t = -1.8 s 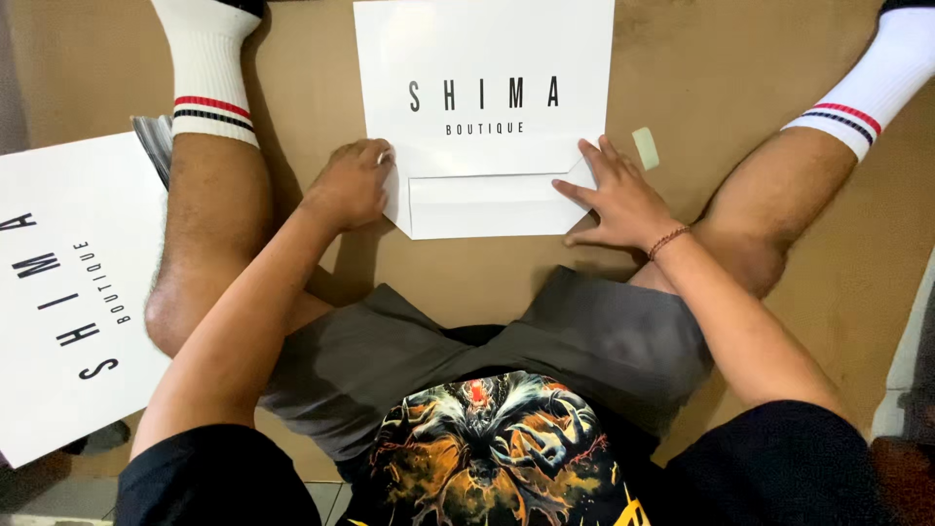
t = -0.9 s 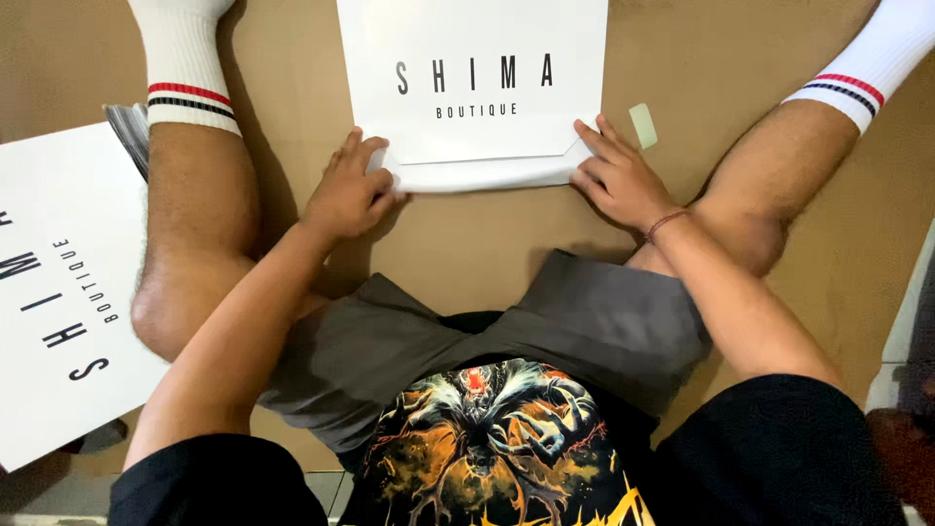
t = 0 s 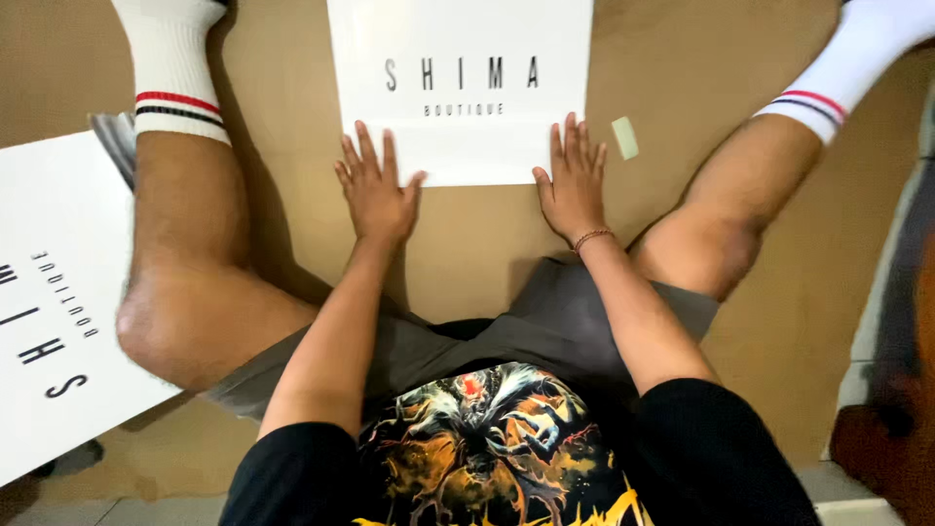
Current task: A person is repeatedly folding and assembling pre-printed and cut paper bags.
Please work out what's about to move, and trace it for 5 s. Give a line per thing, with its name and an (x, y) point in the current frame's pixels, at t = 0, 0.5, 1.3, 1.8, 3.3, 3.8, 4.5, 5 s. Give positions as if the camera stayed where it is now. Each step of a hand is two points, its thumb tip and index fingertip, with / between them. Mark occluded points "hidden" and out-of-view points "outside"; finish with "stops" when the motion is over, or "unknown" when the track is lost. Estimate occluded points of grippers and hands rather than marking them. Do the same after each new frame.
white SHIMA paper bag: (462, 82) (440, 117) outside stops
white SHIMA paper bag: (44, 300) (44, 300) (44, 300) (14, 305) (392, 196) (399, 192) (390, 190) (383, 171)
small pale green creasing tool: (625, 139) (625, 139) (625, 139) (625, 139) (625, 139) (625, 139) (614, 128) (516, 123)
left hand: (420, 169)/(380, 131) (339, 145)/(321, 136) outside outside (480, 137)/(494, 105) (475, 128)/(508, 98) (488, 131)/(504, 106) (490, 141)/(489, 81)
right hand: (541, 165)/(555, 124) (553, 175)/(549, 134) (353, 279)/(359, 278) outside (512, 115)/(523, 110) (533, 139)/(507, 116) (620, 133)/(620, 111) (520, 125)/(510, 132)

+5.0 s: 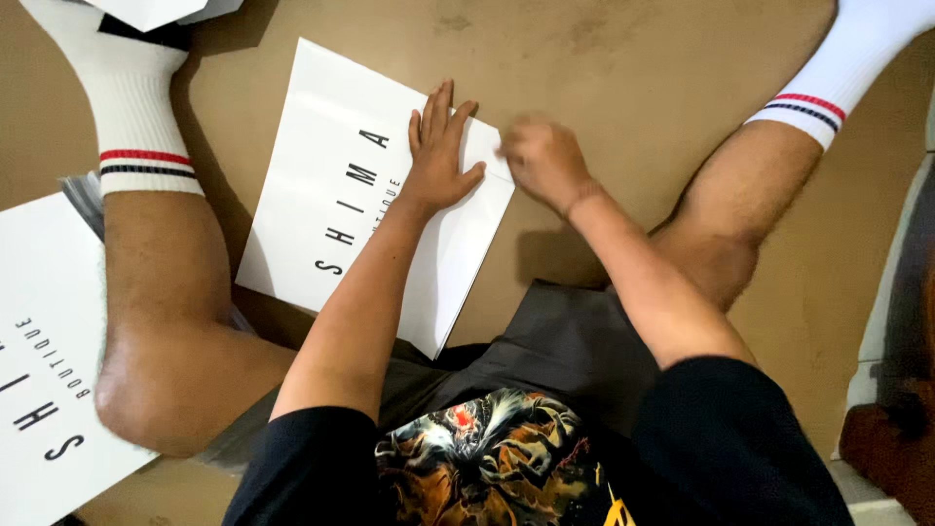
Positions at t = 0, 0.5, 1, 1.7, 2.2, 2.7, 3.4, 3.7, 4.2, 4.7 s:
white SHIMA paper bag: (374, 200) (358, 200) (377, 241) (391, 280) (355, 292) (393, 285) (356, 154) (359, 147) (360, 144) (361, 138)
small pale green creasing tool: (504, 152) hidden hidden hidden (532, 204) (532, 204) (532, 204) (532, 204) (532, 197) (477, 211)
left hand: (479, 172)/(474, 112) (481, 154)/(478, 145) (506, 396)/(463, 324) (309, 374)/(343, 375) (340, 421)/(324, 391) (413, 402)/(415, 385) (455, 205)/(448, 171) (459, 208)/(452, 172) (463, 206)/(454, 170) (463, 197)/(455, 157)
right hand: (509, 154)/(498, 162) (486, 178)/(505, 156) (473, 377)/(489, 283) (524, 316)/(499, 322) (487, 371)/(451, 381) (459, 379)/(436, 360) (459, 204)/(469, 208) (489, 222)/(488, 205) (540, 204)/(538, 187) (488, 215)/(475, 212)

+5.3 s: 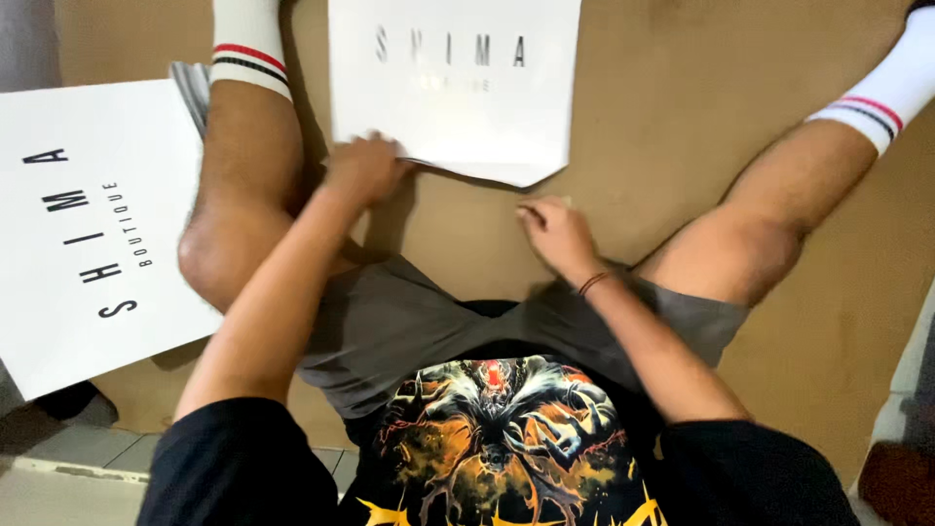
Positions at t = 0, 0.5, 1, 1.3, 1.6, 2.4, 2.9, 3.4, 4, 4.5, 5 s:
white SHIMA paper bag: (450, 70) (427, 96) (430, 92) (430, 89) (430, 92) (427, 91) (436, 97) (516, 50) (538, 28) (458, 82) (501, 74)
small pale green creasing tool: (526, 209) hidden hidden hidden hidden (569, 160) (595, 146) stops
left hand: (409, 174)/(401, 158) (507, 214)/(475, 128) (510, 224)/(475, 128) (510, 212)/(475, 122) (508, 191)/(475, 123) (507, 192)/(472, 118) (501, 188)/(487, 164) (578, 248)/(566, 144) (450, 212)/(479, 192) (462, 229)/(422, 149) (470, 210)/(467, 168)
right hand: (526, 207)/(525, 201) (540, 196)/(525, 188) (513, 200)/(526, 187) (509, 193)/(524, 183) (517, 194)/(525, 183) (563, 173)/(571, 171) (548, 195)/(539, 191) (573, 253)/(615, 145) (627, 159)/(625, 185) (562, 209)/(586, 174) (555, 205)/(543, 181)

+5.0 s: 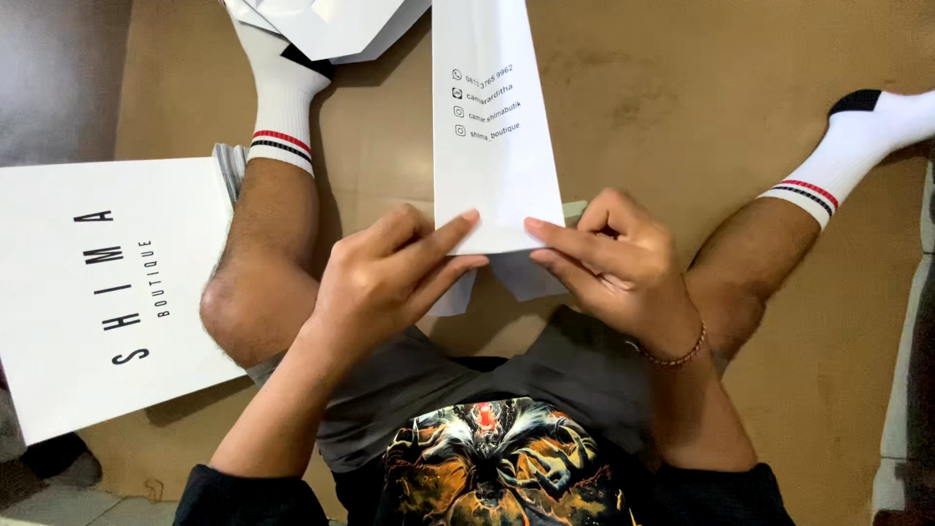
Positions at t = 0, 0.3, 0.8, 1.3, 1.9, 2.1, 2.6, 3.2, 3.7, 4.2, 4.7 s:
white SHIMA paper bag: (494, 146) (502, 149) (469, 145) (440, 165) (442, 164) (439, 163) (443, 163) (443, 163) (441, 163) (436, 168) (484, 150)
small pale green creasing tool: (576, 209) (576, 209) (576, 209) (576, 209) (576, 209) (576, 209) (561, 236) (547, 238) (527, 225) (516, 294) (553, 269)
left hand: (470, 249)/(468, 215) (476, 246)/(477, 237) (524, 241)/(497, 211) (510, 220)/(495, 193) (523, 224)/(520, 197) (518, 226)/(519, 198) (534, 245)/(517, 197) (520, 229)/(519, 196) (523, 229)/(515, 196) (388, 201)/(373, 185) (412, 239)/(416, 204)
right hand: (538, 245)/(528, 225) (534, 246)/(527, 238) (561, 204)/(568, 206) (520, 233)/(521, 233) (536, 246)/(540, 233) (530, 248)/(539, 232) (573, 234)/(569, 217) (552, 253)/(537, 231) (543, 243)/(528, 235) (530, 291)/(517, 287) (579, 223)/(567, 188)

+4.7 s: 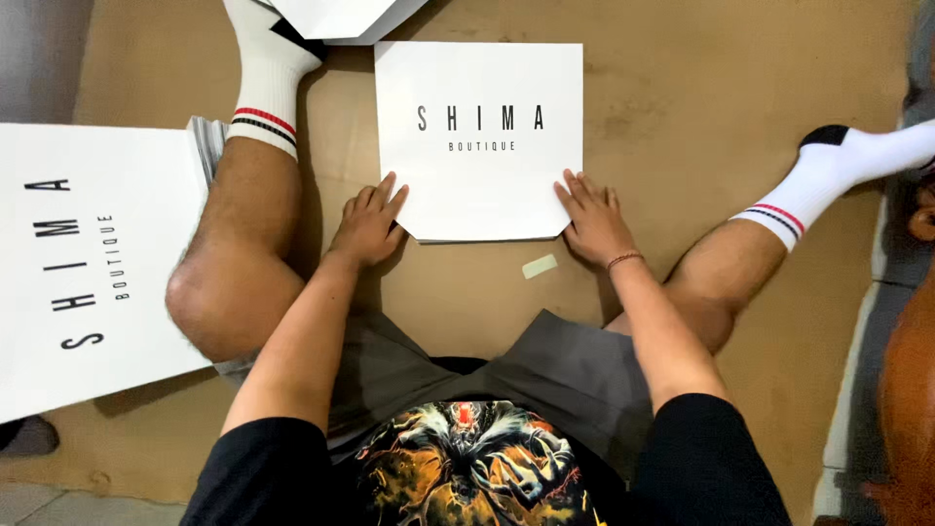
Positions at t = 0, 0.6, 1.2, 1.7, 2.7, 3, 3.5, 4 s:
white SHIMA paper bag: (479, 140) (481, 143) (468, 155) (468, 150) (492, 170) (488, 179) (484, 168) (484, 156)
small pale green creasing tool: (539, 266) (539, 266) (539, 266) (574, 166) hidden hidden (620, 223) (620, 223)
left hand: (400, 224)/(406, 189) (435, 175)/(413, 150) (448, 176)/(432, 168) (439, 173)/(423, 180) (495, 235)/(460, 183) (434, 223)/(417, 172) (385, 202)/(396, 196) (396, 243)/(395, 230)
right hand: (566, 220)/(557, 185) (538, 169)/(561, 154) (569, 180)/(566, 158) (579, 179)/(579, 176) (534, 256)/(524, 250) (611, 212)/(611, 192) (555, 244)/(564, 213) (547, 236)/(566, 237)

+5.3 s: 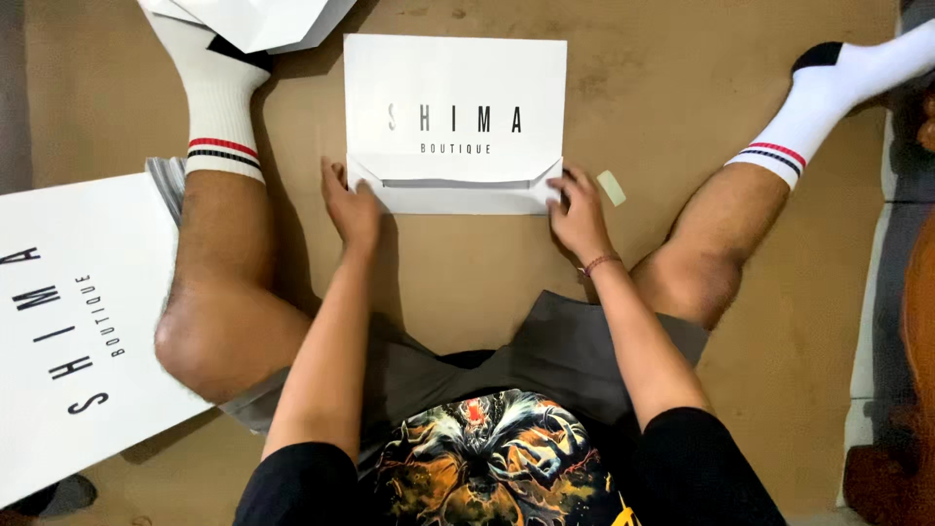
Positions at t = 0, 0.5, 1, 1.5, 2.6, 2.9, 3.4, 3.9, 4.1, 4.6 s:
white SHIMA paper bag: (454, 126) (390, 98) (276, 7) stops
white SHIMA paper bag: (70, 330) (70, 330) (48, 325) outside (419, 225) (424, 225) (428, 219) (416, 195) (417, 197) (415, 209)
small pale green creasing tool: (611, 187) (611, 187) (611, 187) (611, 187) (611, 187) (611, 187) (611, 187) (563, 151) (542, 145) (585, 217)
left hand: (367, 179)/(326, 159) (247, 146)/(215, 98) (82, 204)/(11, 206) outside (509, 184)/(521, 157) (514, 178)/(527, 154) (529, 176)/(537, 152) (527, 172)/(532, 135) (537, 172)/(522, 124) (481, 137)/(458, 110)
right hand: (552, 199)/(551, 178) (552, 123)/(557, 69) (476, 223)/(486, 229) (463, 228)/(462, 219) (525, 182)/(530, 184) (544, 175)/(541, 165) (553, 186)/(539, 169) (571, 148)/(563, 143) (556, 139)/(538, 141) (596, 203)/(587, 194)

